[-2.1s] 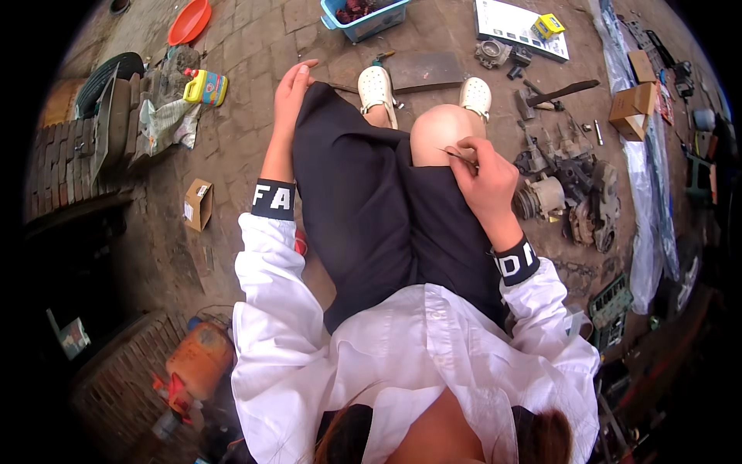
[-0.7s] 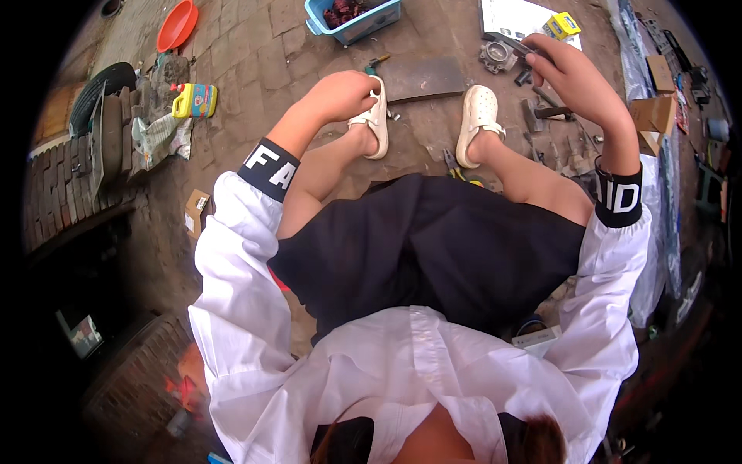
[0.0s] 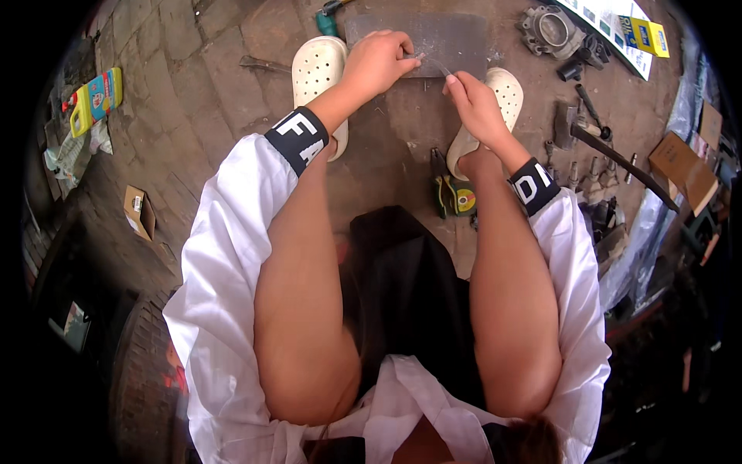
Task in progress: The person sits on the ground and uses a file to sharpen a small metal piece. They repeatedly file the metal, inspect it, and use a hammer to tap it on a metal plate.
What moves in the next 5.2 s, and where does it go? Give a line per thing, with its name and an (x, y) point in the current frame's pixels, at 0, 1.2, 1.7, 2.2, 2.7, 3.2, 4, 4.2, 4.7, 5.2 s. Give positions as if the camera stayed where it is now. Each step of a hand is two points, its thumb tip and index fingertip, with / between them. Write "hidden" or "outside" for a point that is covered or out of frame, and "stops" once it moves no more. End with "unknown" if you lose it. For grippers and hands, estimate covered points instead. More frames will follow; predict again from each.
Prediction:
thin metal file-like blade: (445, 72) (436, 67) (430, 66) (426, 66) (427, 67) (441, 99) (459, 49) (515, 46) (503, 46) (492, 47)
small copper-colored metal piece: (419, 57) (423, 61) (420, 61) (419, 61) (419, 63) (420, 62) (435, 65) (467, 46) stops
left hand: (414, 63)/(406, 52) (417, 59)/(411, 60) (411, 56)/(406, 60) (412, 61)/(408, 62) (417, 58)/(409, 62) (415, 59)/(413, 60) (435, 65)/(433, 61) (463, 46)/(463, 41) (467, 29)/(467, 5) (470, 33)/(463, 11)
right hand: (449, 80)/(450, 90) (434, 74)/(447, 86) (428, 73)/(438, 86) (424, 67)/(434, 85) (425, 69)/(430, 95) (425, 62)/(424, 87) (462, 55)/(459, 60) (513, 49)/(508, 59) (492, 51)/(503, 63) (485, 47)/(497, 61)

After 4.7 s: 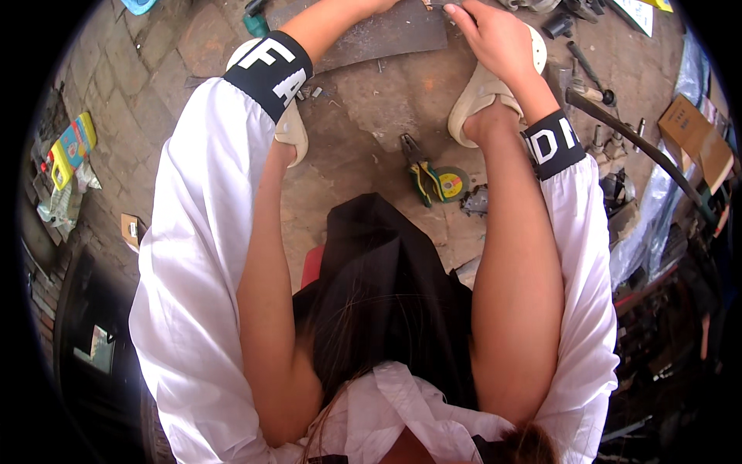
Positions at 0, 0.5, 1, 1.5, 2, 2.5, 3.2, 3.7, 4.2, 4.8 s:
thin metal file-like blade: (467, 3) (453, 5) (440, 8) (440, 8) (440, 8) (443, 17) (451, 18) (444, 16) (439, 14) (478, 10)
left hand: outside outside outside outside (431, 0)/outside outside outside (430, 0)/outside outside (417, 1)/outside
right hand: (452, 10)/(470, 23) (443, 7)/(463, 22) (450, 9)/(468, 23) (438, 9)/(463, 21) (445, 8)/(467, 20) (438, 26)/(464, 37) (455, 17)/(470, 24) (447, 18)/(465, 23) (443, 17)/(463, 24) (458, 11)/(468, 13)

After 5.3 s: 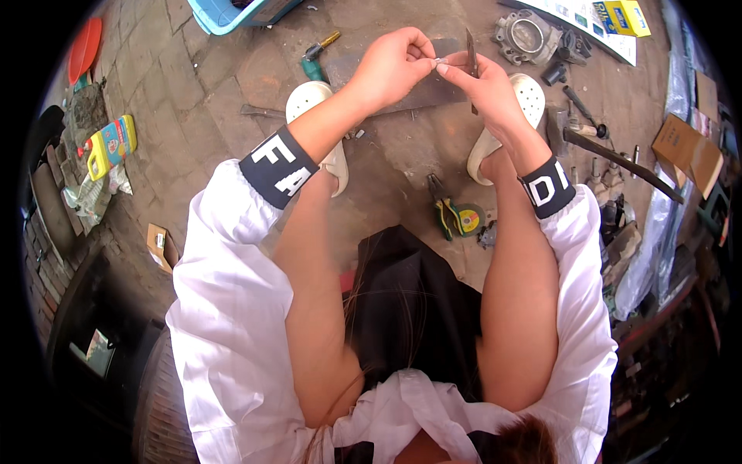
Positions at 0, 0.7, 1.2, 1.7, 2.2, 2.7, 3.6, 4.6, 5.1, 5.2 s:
thin metal file-like blade: (473, 67) (455, 94) (450, 97) (464, 103) (458, 98) (450, 105) (394, 107) (394, 91) stops
small copper-colored metal piece: (438, 63) (406, 131) (405, 124) (402, 144) (403, 109) (393, 111) (360, 76) (357, 68) stops
left hand: (431, 63)/(428, 60) (388, 141)/(397, 138) (382, 123)/(401, 121) (380, 140)/(398, 141) (393, 119)/(406, 103) (384, 122)/(389, 111) (348, 88)/(354, 85) (347, 81)/(352, 83) stops
right hand: (441, 68)/(444, 66) (407, 136)/(406, 127) (407, 124)/(405, 117) (405, 146)/(403, 133) (406, 104)/(409, 102) (403, 110)/(400, 108) (391, 117)/(381, 96) (386, 96)/(379, 80) stops

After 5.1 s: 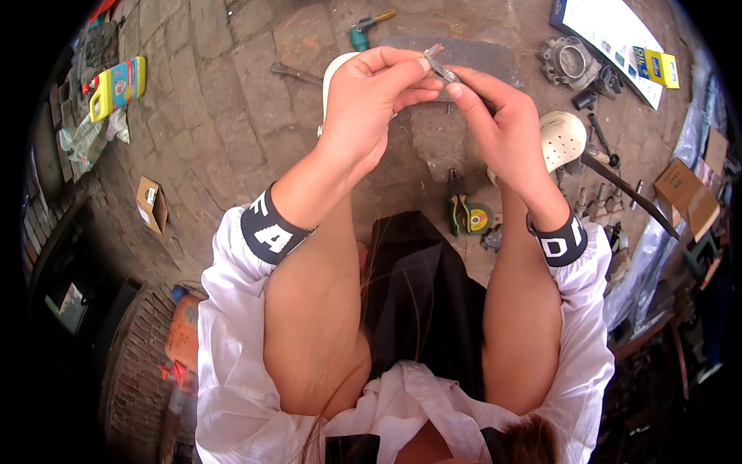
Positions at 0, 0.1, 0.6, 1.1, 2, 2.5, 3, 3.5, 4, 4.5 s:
thin metal file-like blade: (460, 85) (465, 84) (462, 85) (456, 85) (454, 80) (455, 77) (450, 73) (502, 77) (503, 76) (461, 85)
small copper-colored metal piece: (432, 52) (431, 50) (429, 51) (424, 52) (426, 55) (429, 54) (426, 50) (440, 62) (461, 80) (444, 62)
left hand: (418, 60)/(426, 63) (418, 60)/(425, 62) (417, 59)/(423, 63) (412, 61)/(416, 65) (415, 58)/(422, 69) (418, 57)/(424, 67) (417, 54)/(425, 61) (432, 69)/(439, 77) (460, 90)/(470, 110) (436, 75)/(453, 99)
right hand: (453, 88)/(448, 70) (456, 87)/(451, 69) (454, 88)/(451, 73) (444, 90)/(443, 78) (449, 83)/(445, 68) (451, 80)/(450, 64) (444, 74)/(443, 61) (485, 57)/(468, 56) (474, 70)/(465, 72) (463, 82)/(454, 71)

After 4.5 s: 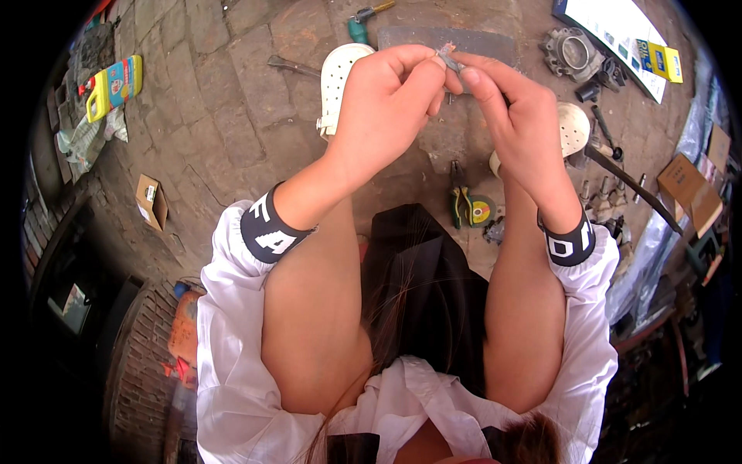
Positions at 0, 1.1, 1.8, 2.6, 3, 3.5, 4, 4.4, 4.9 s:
thin metal file-like blade: (464, 74) (497, 49) (463, 73) (510, 78) (511, 51) (471, 79) (458, 76) (449, 65) (492, 54)
small copper-colored metal piece: (445, 51) (429, 45) (435, 49) (467, 77) (457, 52) (443, 47) (434, 48) (423, 40) (431, 50)
left hand: (437, 65)/(455, 89) (415, 64)/(436, 90) (434, 64)/(443, 90) (452, 93)/(458, 110) (445, 71)/(467, 90) (436, 63)/(447, 77) (426, 72)/(422, 74) (420, 58)/(422, 70) (421, 66)/(441, 90)
right hand: (465, 72)/(456, 60) (500, 63)/(485, 55) (466, 77)/(456, 56) (482, 69)/(472, 83) (496, 63)/(477, 58) (471, 85)/(462, 60) (464, 86)/(451, 77) (450, 74)/(448, 52) (504, 53)/(492, 31)

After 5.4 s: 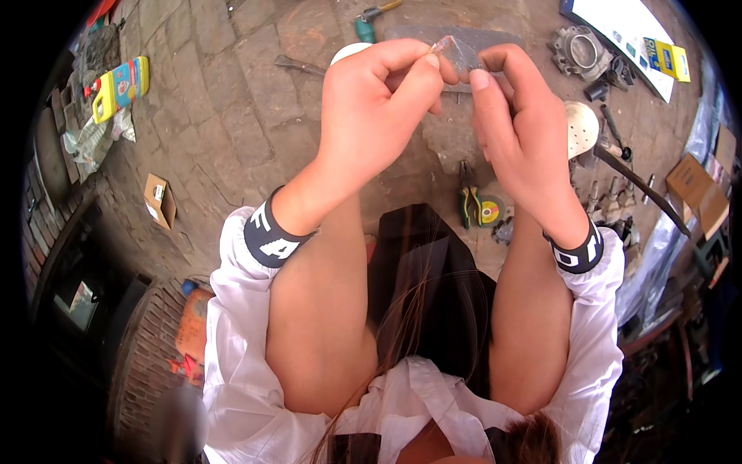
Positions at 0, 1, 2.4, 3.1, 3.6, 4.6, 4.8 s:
thin metal file-like blade: (472, 68) (457, 84) (508, 82) (488, 70) (457, 78) (448, 92) (486, 66)
small copper-colored metal piece: (442, 45) (438, 57) (461, 85) (457, 65) (445, 77) (438, 91) (452, 71)
left hand: (433, 61)/(449, 78) (433, 70)/(443, 86) (441, 89)/(472, 106) (445, 85)/(456, 108) (443, 88)/(436, 115) (436, 94)/(435, 125) (435, 85)/(448, 120)
right hand: (475, 82)/(479, 75) (459, 96)/(457, 85) (473, 85)/(478, 85) (475, 86)/(478, 96) (452, 90)/(459, 108) (443, 99)/(450, 121) (473, 81)/(465, 108)

